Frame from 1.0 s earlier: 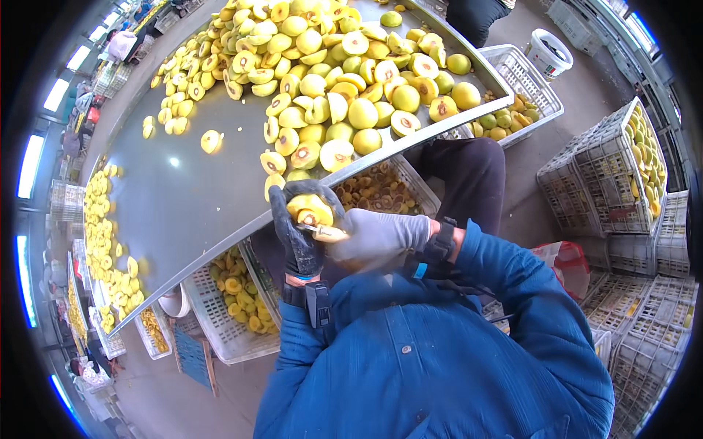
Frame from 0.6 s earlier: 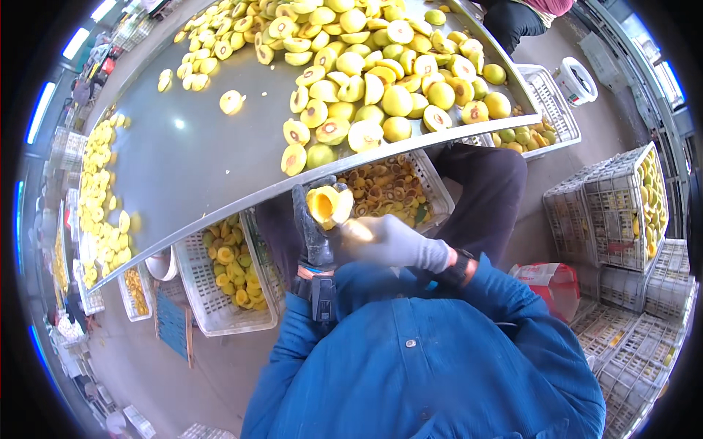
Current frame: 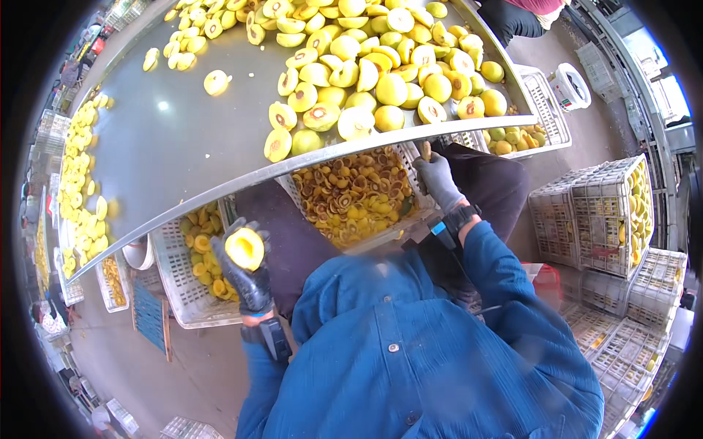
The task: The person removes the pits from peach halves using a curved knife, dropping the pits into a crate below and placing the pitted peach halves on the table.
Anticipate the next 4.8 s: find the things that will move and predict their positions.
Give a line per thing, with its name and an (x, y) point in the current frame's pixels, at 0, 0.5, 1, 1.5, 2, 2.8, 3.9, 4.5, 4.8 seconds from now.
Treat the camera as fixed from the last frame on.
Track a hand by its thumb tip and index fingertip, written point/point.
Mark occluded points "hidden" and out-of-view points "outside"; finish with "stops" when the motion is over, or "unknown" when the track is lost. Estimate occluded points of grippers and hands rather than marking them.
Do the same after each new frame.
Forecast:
curved pitting knife: (426, 151) (376, 202) (375, 207) (366, 182) (392, 197) (349, 138) (326, 168) (347, 199) (338, 192)
yellow peach half: (244, 249) (239, 279) (238, 282) (228, 284) hidden hidden hidden hidden hidden
yellow peach half: (278, 145) (278, 145) (278, 145) (278, 145) (278, 145) (314, 156) (321, 137) (346, 163) (321, 153)
white crate of peach pits: (354, 195) (354, 205) (358, 203) (351, 196) (356, 195) (399, 175) stops
left hand: (213, 236)/(241, 216) (225, 274)/(228, 259) (251, 274)/(220, 266) (202, 289)/(218, 268) (175, 242)/(171, 233) (312, 151)/(304, 131) (280, 124)/(312, 110) (296, 126)/(342, 134) (273, 132)/(321, 122)
right hand: (414, 156)/(416, 159) (383, 207)/(386, 202) (386, 215)/(388, 209) (359, 194)/(365, 198) (382, 206)/(386, 211) (337, 159)/(341, 146) (332, 189)/(346, 180) (354, 243)/(350, 253) (349, 202)/(350, 188)

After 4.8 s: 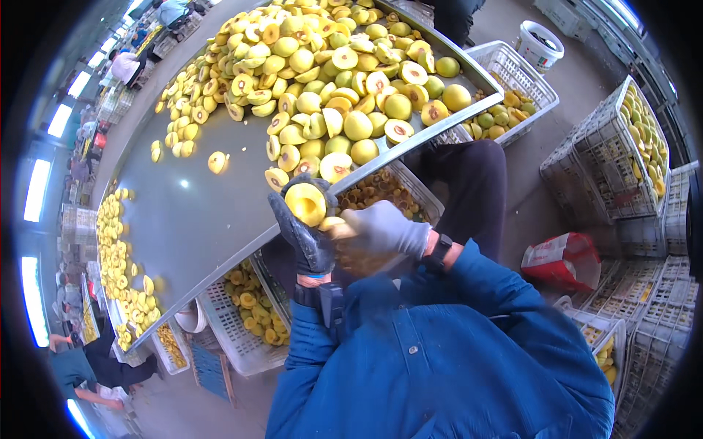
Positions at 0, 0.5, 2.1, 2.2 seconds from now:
curved pitting knife: (338, 229) (396, 231) (301, 187) (304, 191)
yellow peach half: (305, 204) (216, 276) hidden hidden
yellow peach half: (277, 179) (277, 179) (280, 212) (279, 213)
white crate of peach pits: (379, 200) (365, 227) (369, 202) (369, 202)
left hand: (264, 199)/(300, 179) (198, 271)/(206, 263) (248, 213)/(260, 187) (246, 214)/(257, 188)
right hand: (349, 235)/(348, 223) (395, 237)/(404, 230) (291, 204)/(297, 194) (298, 209)/(306, 198)

